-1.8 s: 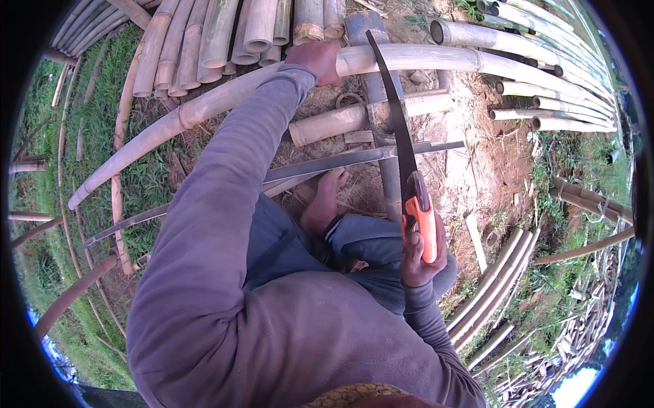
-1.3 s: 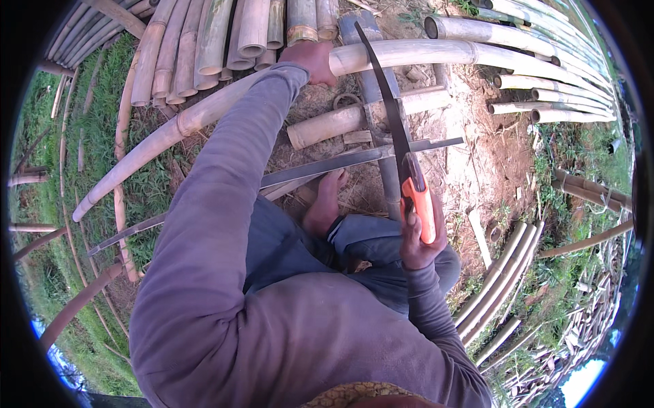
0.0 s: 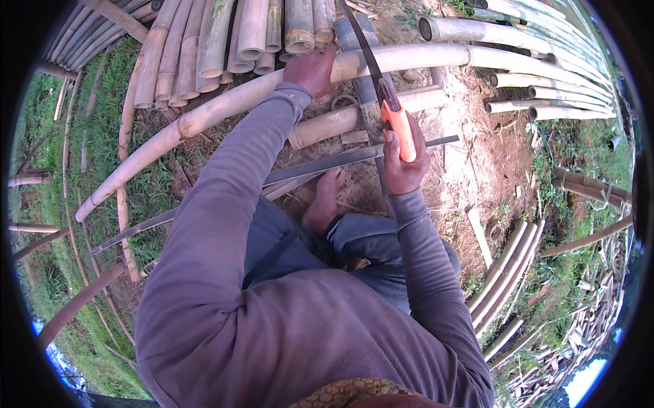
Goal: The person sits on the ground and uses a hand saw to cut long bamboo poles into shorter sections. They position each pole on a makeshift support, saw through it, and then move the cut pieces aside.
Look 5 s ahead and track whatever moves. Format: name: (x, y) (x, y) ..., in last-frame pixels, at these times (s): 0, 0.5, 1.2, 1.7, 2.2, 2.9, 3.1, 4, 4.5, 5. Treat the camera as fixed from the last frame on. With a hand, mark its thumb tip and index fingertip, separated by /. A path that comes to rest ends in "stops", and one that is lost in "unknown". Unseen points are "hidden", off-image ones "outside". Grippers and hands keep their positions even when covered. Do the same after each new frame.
hand saw with orange handle: (382, 87) (395, 140) (384, 103) (385, 80) (387, 82) (380, 88) (382, 88) (381, 79) (393, 82) (405, 90)
thick pale bamboo pole: (255, 92) (253, 91) (253, 101) (256, 95) (250, 94) (243, 97) (239, 96) (242, 89) (239, 91) (232, 92)
left hand: (331, 89)/(326, 58) (325, 84)/(323, 59) (332, 93)/(329, 70) (334, 94)/(330, 67) (331, 91)/(328, 66) (328, 89)/(327, 67) (329, 87)/(328, 67) (323, 76)/(318, 53) stops
right hand: (387, 134)/(402, 115) (411, 203)/(425, 177) (405, 154)/(414, 136) (391, 121)/(403, 101) (396, 124)/(404, 104) (397, 150)/(410, 128) (400, 148)/(411, 128) (399, 137)/(409, 117) (395, 140)/(407, 118) (399, 153)/(414, 131)

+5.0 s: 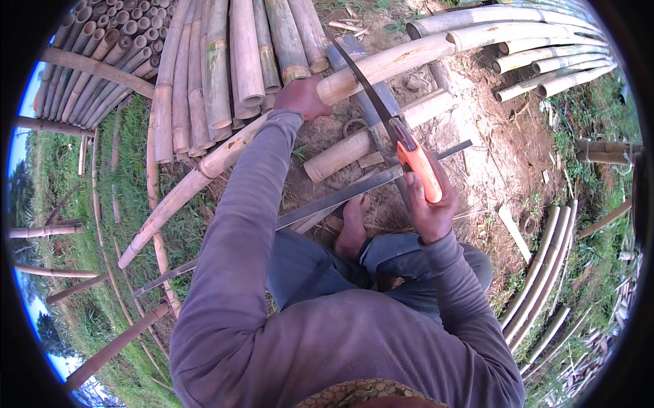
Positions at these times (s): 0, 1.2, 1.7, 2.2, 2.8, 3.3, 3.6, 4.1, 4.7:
hand saw with orange handle: (389, 120) (417, 146) (403, 168) (433, 112) (483, 204) stops
thick pale bamboo pole: (245, 138) (237, 140) (234, 147) (226, 163) (246, 212) (285, 210) (294, 210) (365, 82) (221, 70)
left hand: (329, 110)/(317, 84) (326, 112)/(316, 85) (325, 115)/(316, 90) (333, 124)/(324, 97) (359, 197)/(353, 149) (187, 240)/(194, 236) (257, 215)/(265, 199) (370, 58)/(357, 61) (227, 195)/(223, 174)
right hand: (410, 174)/(421, 148) (431, 207)/(448, 182) (420, 228)/(436, 200) (440, 173)/(461, 148) (423, 199)/(438, 153) (496, 169)/(501, 144) (564, 217)/(576, 196) (536, 304)/(558, 274) (237, 166)/(243, 159)

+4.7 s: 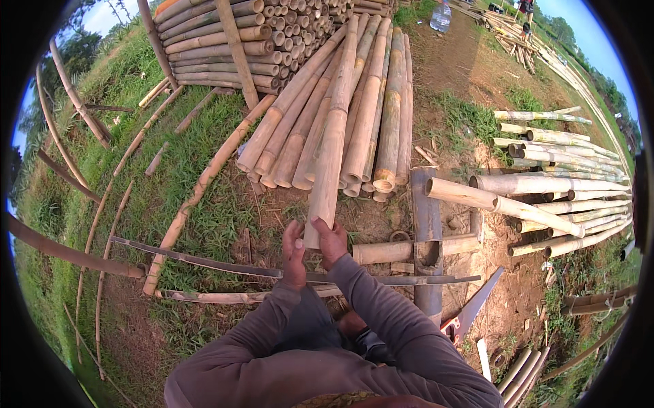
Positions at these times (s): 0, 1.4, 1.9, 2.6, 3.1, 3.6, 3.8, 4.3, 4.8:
thick pale bamboo pole: (333, 138) (251, 146) stops
thick pale bamboo section: (506, 206) (385, 235) (339, 248) stops
thin bamboo measuring stick: (250, 298) (250, 298) (250, 298) (250, 298) (344, 281) (250, 330) (279, 323) (279, 322) (287, 301)
long dark flat strip: (276, 273) (276, 273) (336, 277) (313, 263) (313, 263) (313, 263) (313, 263) (289, 236) (290, 187)
left hand: (300, 233)/(294, 215) (212, 231)/(219, 208) (334, 280)/(335, 263) (317, 284)/(330, 264) (328, 276)/(327, 269) (359, 308)/(357, 302) (378, 311)/(378, 295) (295, 251)/(295, 235) (334, 279)/(327, 259)
right hand: (313, 217)/(315, 215) (387, 323)/(396, 313) (390, 325)/(398, 315) (378, 333)/(384, 322) (417, 302)/(421, 289) (414, 310)/(417, 288) (424, 312)/(425, 292) (430, 313)/(426, 299) (418, 298)/(418, 281)

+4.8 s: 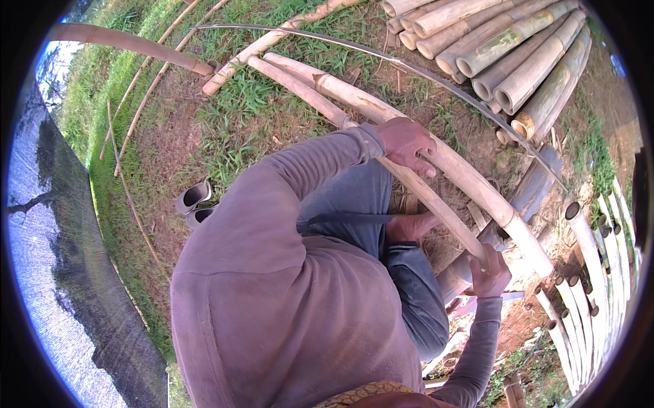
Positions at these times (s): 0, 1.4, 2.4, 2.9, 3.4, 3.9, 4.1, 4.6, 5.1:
hand saw with orange handle: (508, 296) (508, 296) (482, 304) (480, 313) (508, 347) (515, 307) (521, 301) stops
thick pale bamboo section: (439, 155) (446, 162) (488, 186) (486, 183) (491, 187) (495, 189) (495, 190) (493, 191) (487, 190)
thin bamboo measuring stick: (393, 168) (424, 143) (488, 199) (476, 188) (476, 187) (474, 183) (473, 181) (463, 189) (468, 217)
left hand: (426, 177)/(430, 152) (441, 178)/(457, 160) (491, 213)/(509, 197) (492, 209)/(506, 193) (493, 209)/(508, 194) (495, 212)/(508, 197) (495, 214)/(508, 198) (486, 222)/(506, 210) (485, 210)/(496, 193)
right hand: (472, 258)/(485, 245) (507, 236)/(519, 220) (432, 302)/(444, 302) (443, 317)/(446, 320) (471, 350)/(475, 353) (482, 325)/(485, 326) (491, 318)/(493, 318) (492, 310)/(491, 313) (497, 318)/(509, 314)

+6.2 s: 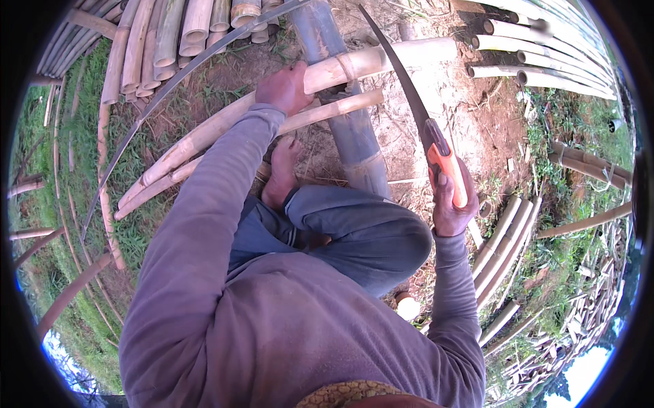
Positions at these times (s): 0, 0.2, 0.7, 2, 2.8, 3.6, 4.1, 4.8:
hand saw with orange handle: (423, 120) (421, 114) (418, 124) (407, 84) (403, 68) (423, 150) (426, 155) (402, 87)
thick pale bamboo section: (307, 80) (306, 80) (301, 79) (287, 85) (303, 79) stops
left hand: (309, 95)/(300, 73) (311, 96)/(300, 72) (371, 57)/(354, 50) (355, 61)/(345, 40) (307, 96)/(300, 72) (304, 99)/(298, 75) (301, 103)/(298, 80) (302, 102)/(302, 83)
right hand: (440, 165)/(450, 146) (443, 167)/(451, 149) (434, 177)/(446, 159) (425, 129)/(434, 111) (424, 111)/(428, 97) (442, 203)/(448, 180) (444, 204)/(450, 180) (422, 139)/(433, 122)

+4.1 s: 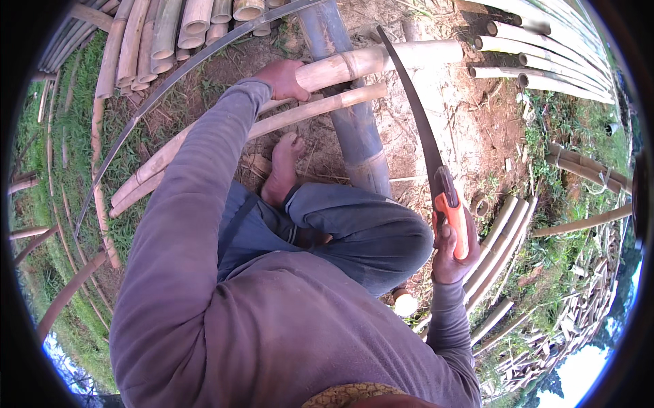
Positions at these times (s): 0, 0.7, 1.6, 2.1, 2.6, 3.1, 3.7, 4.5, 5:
hand saw with orange handle: (432, 158) (410, 88) (410, 88) (413, 102) (418, 114) (421, 120) (420, 119) (401, 64) (404, 69)
left hand: (303, 100)/(300, 77) (304, 99)/(304, 80) (314, 93)/(312, 70) (312, 95)/(309, 75) (312, 96)/(310, 78) (310, 97)/(312, 81) (301, 97)/(298, 72) (300, 101)/(301, 75) (300, 101)/(302, 78)
right hand: (449, 208)/(455, 184) (429, 142)/(439, 125) (435, 137)/(442, 120) (434, 152)/(444, 132) (439, 161)/(447, 142) (443, 169)/(451, 148) (444, 171)/(452, 149) (423, 110)/(431, 94) (426, 113)/(431, 98)

